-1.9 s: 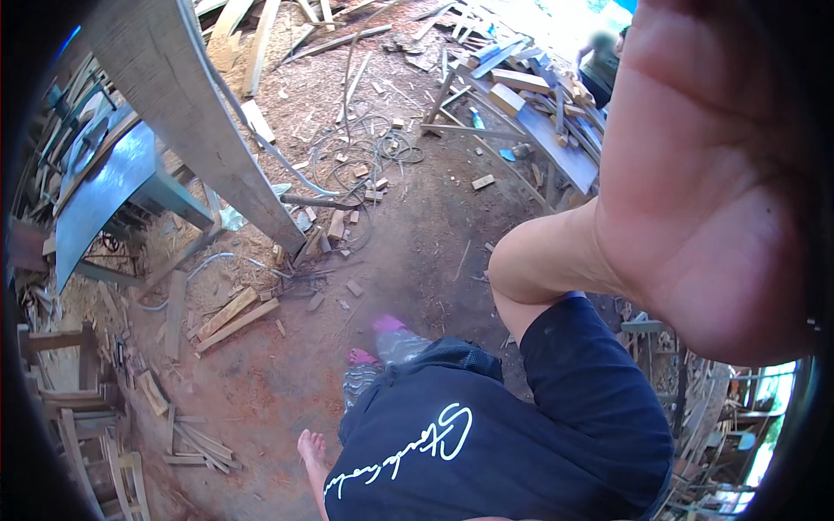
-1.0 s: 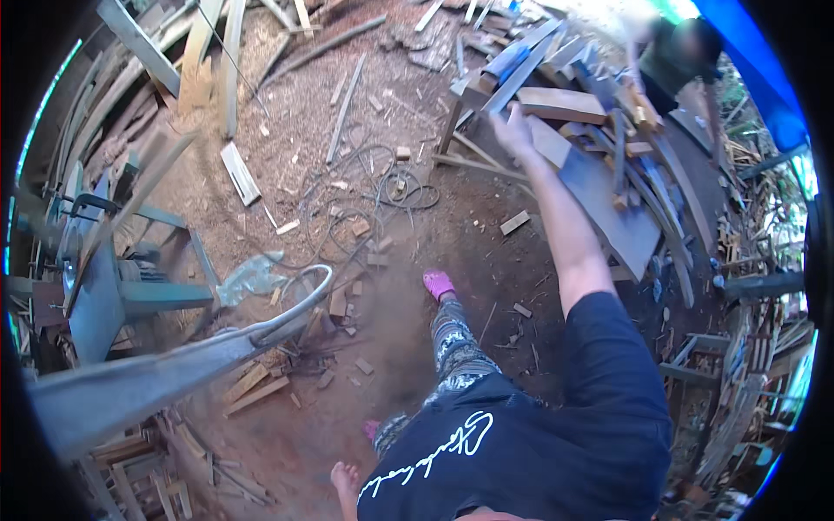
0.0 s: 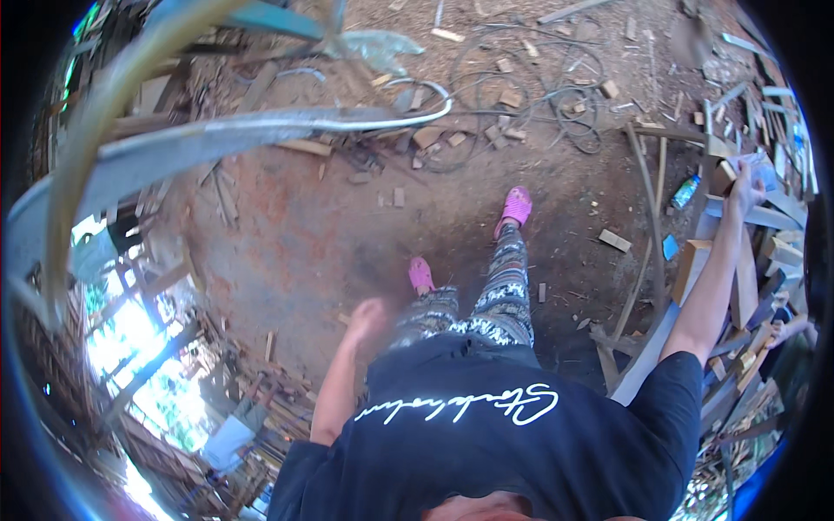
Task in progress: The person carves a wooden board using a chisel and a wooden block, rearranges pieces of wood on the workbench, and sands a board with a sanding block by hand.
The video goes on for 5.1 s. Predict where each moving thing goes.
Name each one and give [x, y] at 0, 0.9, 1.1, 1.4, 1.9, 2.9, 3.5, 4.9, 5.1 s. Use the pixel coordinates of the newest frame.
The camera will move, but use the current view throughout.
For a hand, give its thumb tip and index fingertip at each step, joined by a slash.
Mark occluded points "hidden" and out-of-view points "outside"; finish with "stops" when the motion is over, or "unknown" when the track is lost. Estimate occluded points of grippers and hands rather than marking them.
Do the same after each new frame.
sanding block: [752, 173] [281, 376] [315, 408] [354, 401] [425, 429] [513, 451] [562, 445] [605, 499] [599, 512]
left hand: [380, 306]/[381, 301] [281, 370]/[284, 354] [312, 406]/[309, 390] outside/[388, 508] outside outside outside/[642, 515] [607, 495]/[605, 492] [594, 501]/[592, 498]
right hand: [738, 161]/[753, 181] [297, 382]/[275, 360] [319, 413]/[307, 393] [362, 401]/[350, 391] [386, 373]/[377, 365] [510, 452]/[503, 447] [568, 444]/[559, 438] [612, 498]/[605, 492] [605, 512]/[600, 504]

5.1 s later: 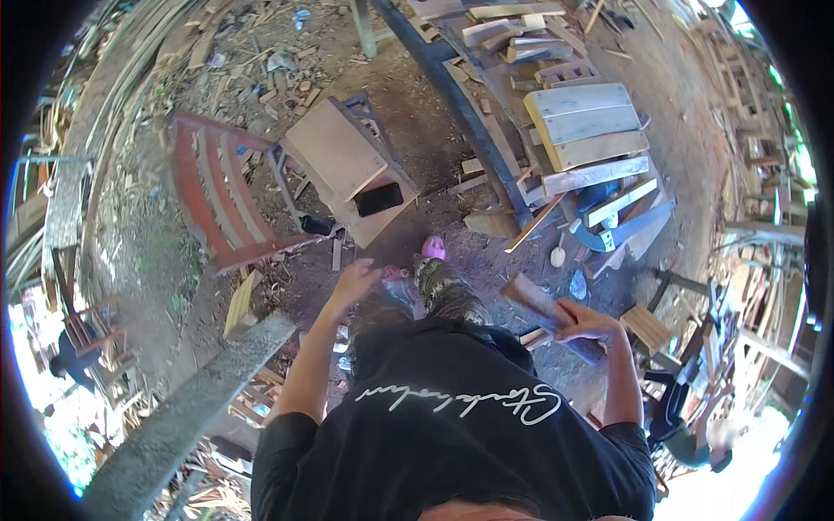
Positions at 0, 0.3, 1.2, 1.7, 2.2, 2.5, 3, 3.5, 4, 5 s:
sanding block: [554, 319] [500, 208] [529, 67] [529, 68] [538, 79] [533, 73] [505, 49] [489, 30] [484, 21] [553, 172]
short yellow wood block: [502, 10] [502, 10] [502, 10] [502, 10] [488, 9] [507, 13] outside outside outside outside
long wood piece with saw cuts: hidden [439, 5] [439, 5] [439, 5] [439, 5] [439, 5] [439, 5] [439, 5] [439, 5] [473, 3]
left hand: [381, 275]/[371, 262] [491, 197]/[497, 204] [456, 19]/[456, 6] [491, 33]/[487, 17] [476, 28]/[466, 15] [486, 33]/[490, 12] [472, 4]/outside outside outside [460, 12]/outside
right hand: [555, 341]/[548, 307] [494, 221]/[509, 192] [520, 71]/[548, 64] [519, 68]/[548, 70] [530, 79]/[557, 83] [523, 72]/[551, 74] [492, 46]/[525, 55] [476, 27]/[511, 35] [459, 21]/[499, 31] [560, 158]/[555, 176]

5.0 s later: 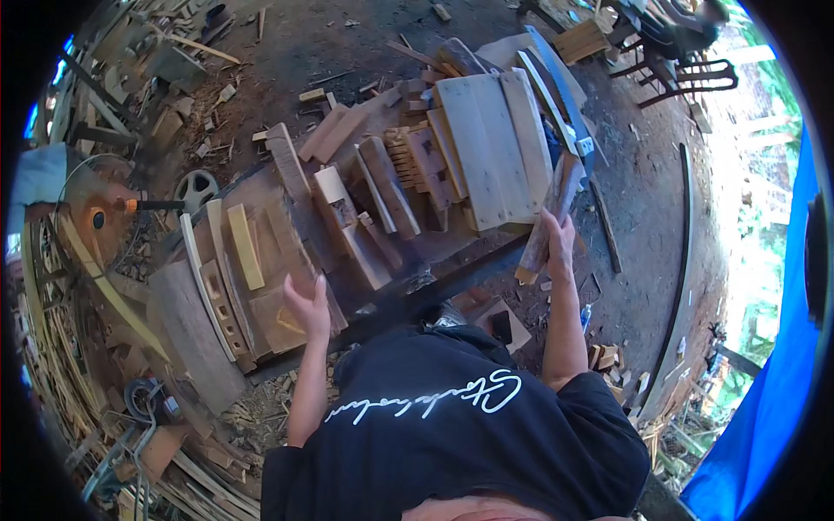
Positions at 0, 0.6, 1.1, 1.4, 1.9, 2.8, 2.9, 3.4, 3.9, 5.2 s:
sanding block: [551, 219] [541, 164] [569, 161] [472, 202] [352, 279] [317, 263] [317, 263] [334, 238] [277, 243] [247, 226]
three-plank wooden panel: [494, 148] [494, 148] [508, 139] [386, 196] [321, 271] [283, 272] [281, 271] [289, 259] [298, 259] [290, 268]
long wood piece with saw cuts: [300, 260] [369, 187] stops
left hand: [323, 279]/[289, 275] [462, 175]/[446, 154] [486, 146]/[454, 140] [367, 213]/[334, 207] [297, 270]/[289, 267] [262, 274]/[255, 280] [262, 272]/[256, 276] [289, 286]/[264, 283] [288, 297]/[283, 290] [271, 301]/[276, 290]
right hand: [543, 211]/[546, 209] [538, 158]/[535, 155] [566, 163]/[561, 145] [466, 222]/[464, 195] [340, 288]/[346, 268] [308, 271]/[318, 259] [307, 271]/[317, 258] [318, 248]/[339, 228] [286, 258]/[273, 228] [251, 242]/[242, 212]

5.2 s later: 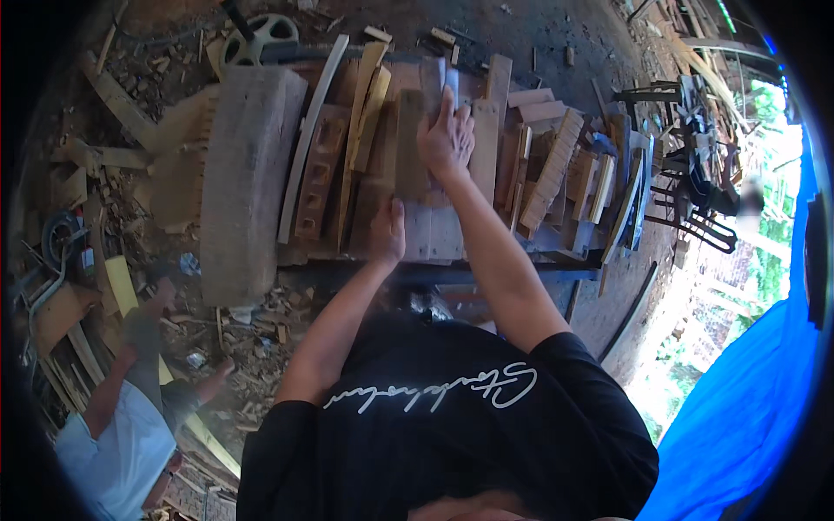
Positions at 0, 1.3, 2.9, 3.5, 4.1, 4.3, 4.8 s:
sanding block: [439, 111] [440, 142] [428, 123] [423, 153] [429, 185] [415, 240] [416, 253]
left hand: [400, 198]/[397, 189] [462, 136]/[454, 139] [443, 119]/[438, 125] [444, 137]/[437, 142] [453, 174]/[450, 175] [442, 233]/[439, 229] [447, 238]/[444, 236]
right hand: [427, 127]/[450, 95] [427, 179]/[448, 140] [421, 168]/[435, 129] [413, 181]/[430, 141] [417, 212]/[434, 172] [413, 267]/[420, 228] [414, 275]/[422, 236]

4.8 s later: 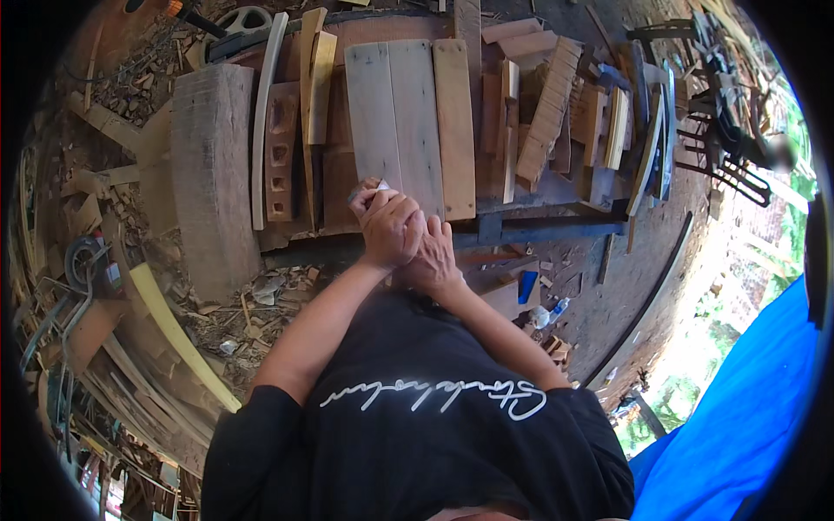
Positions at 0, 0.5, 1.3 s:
sanding block: [391, 221] [390, 217] [382, 121]
left hand: [420, 202]/[418, 200] [415, 194]/[412, 192] [400, 100]/[397, 99]
right hand: [398, 245]/[400, 201] [396, 241]/[396, 198] [385, 155]/[387, 112]

